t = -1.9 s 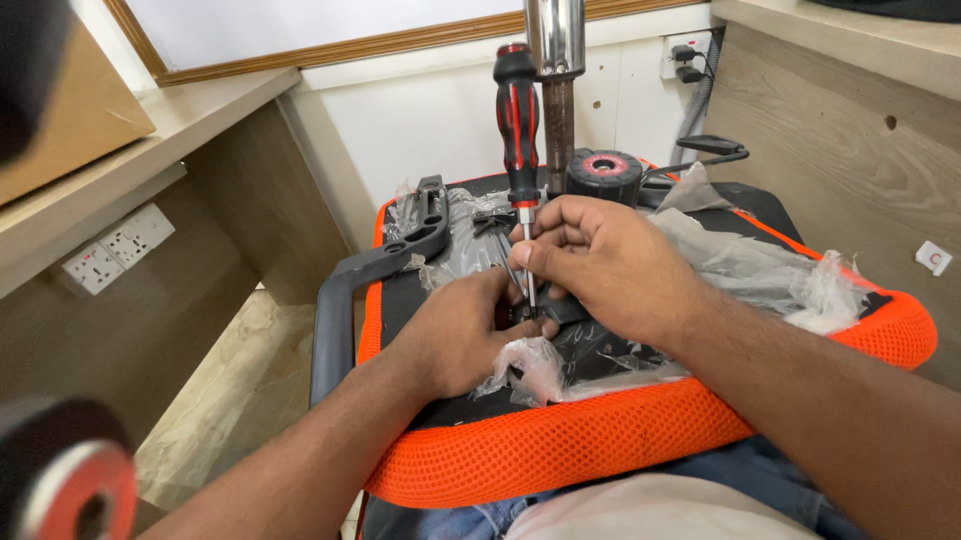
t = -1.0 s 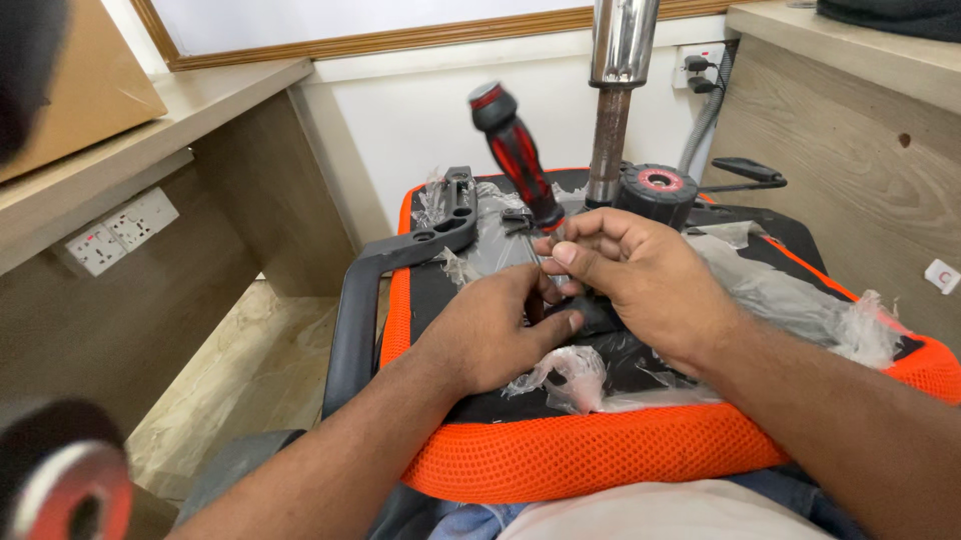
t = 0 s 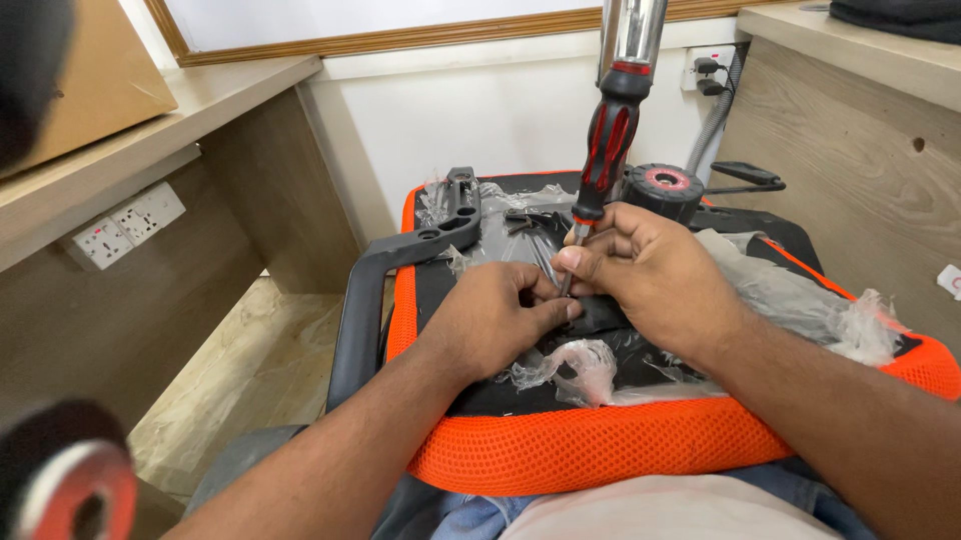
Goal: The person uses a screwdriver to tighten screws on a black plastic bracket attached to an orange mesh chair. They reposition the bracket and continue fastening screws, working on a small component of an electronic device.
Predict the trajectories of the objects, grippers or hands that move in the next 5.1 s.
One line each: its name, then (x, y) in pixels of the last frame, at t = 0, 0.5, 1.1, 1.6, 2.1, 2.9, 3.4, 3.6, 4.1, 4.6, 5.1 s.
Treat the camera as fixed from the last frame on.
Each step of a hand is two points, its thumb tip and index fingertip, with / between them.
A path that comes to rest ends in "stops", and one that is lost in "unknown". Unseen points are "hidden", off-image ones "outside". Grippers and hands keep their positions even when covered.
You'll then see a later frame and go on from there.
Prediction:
red and black screwdriver: (601, 168) (589, 160) (606, 156) (597, 162) (584, 168) (600, 170) (596, 163) (581, 163) stops

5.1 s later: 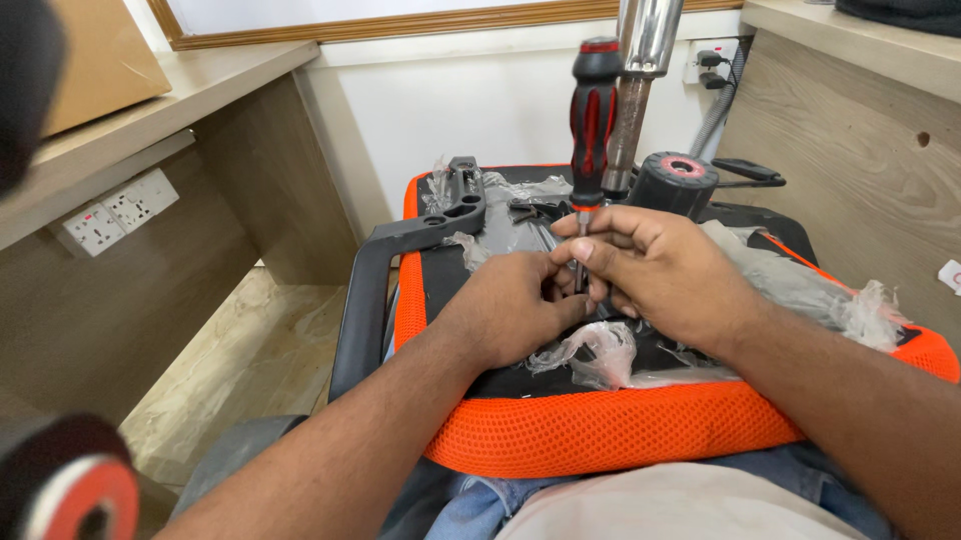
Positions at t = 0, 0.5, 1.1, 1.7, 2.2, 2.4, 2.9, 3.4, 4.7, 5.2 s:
red and black screwdriver: (590, 156) (588, 155) (607, 154) (606, 153) (598, 151) (596, 157) (590, 156) (589, 160) (594, 160) (564, 160)
left hand: (587, 310)/(557, 313) (589, 311)/(561, 307) (580, 310)/(556, 315) (585, 308)/(557, 311) (586, 306)/(556, 300) (585, 306)/(556, 303) (583, 308)/(556, 303) (586, 307)/(560, 304) (581, 309)/(560, 299) (585, 308)/(566, 292)
right hand: (579, 247)/(559, 235) (580, 247)/(560, 237) (584, 239)/(567, 230) (586, 240)/(566, 228) (576, 248)/(573, 244) (572, 252)/(582, 252) (570, 251)/(585, 256) (576, 244)/(561, 241) (577, 252)/(551, 235) (567, 255)/(557, 258)

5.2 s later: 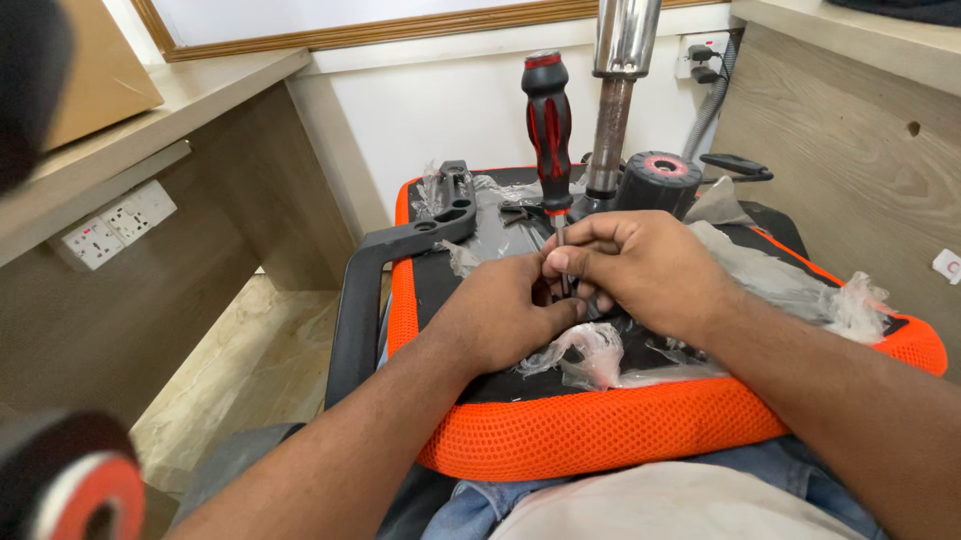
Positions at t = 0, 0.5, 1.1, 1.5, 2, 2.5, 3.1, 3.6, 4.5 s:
red and black screwdriver: (554, 165) (573, 165) (564, 161) (578, 164) (564, 167) (578, 163) (564, 164) (566, 164) (573, 165)
left hand: (578, 311)/(559, 296) (579, 306)/(550, 313) (581, 304)/(552, 305) (577, 303)/(550, 307) (578, 302)/(547, 305) (577, 301)/(550, 300) (573, 301)/(545, 305) stops
right hand: (559, 259)/(549, 261) (560, 250)/(547, 242) (560, 193)/(547, 193) (586, 146)/(558, 130) (555, 155)/(561, 115) (561, 146)/(566, 144) (543, 163)/(558, 151) (575, 146)/(548, 137) (555, 161)/(546, 147)

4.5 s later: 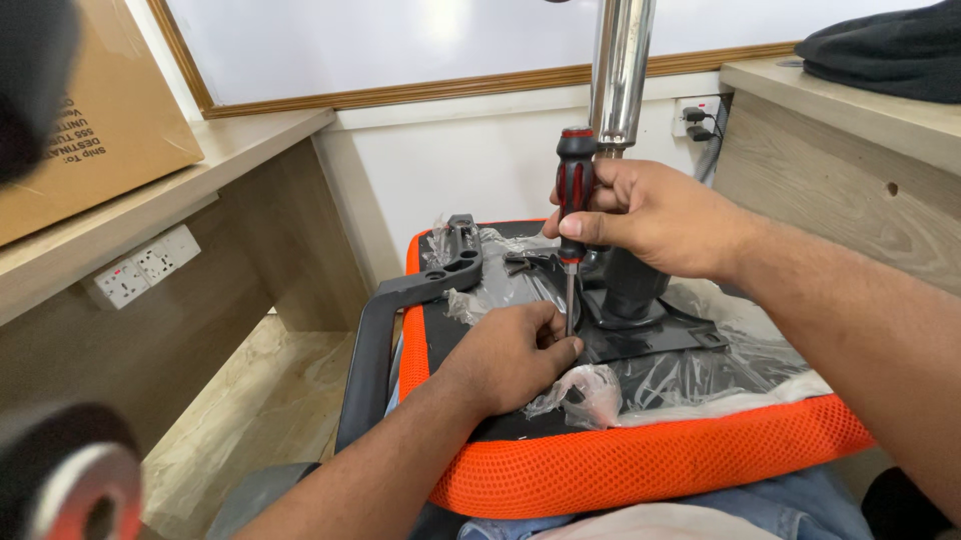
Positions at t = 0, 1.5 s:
right hand: (556, 223)/(547, 208) (590, 172)/(557, 174)

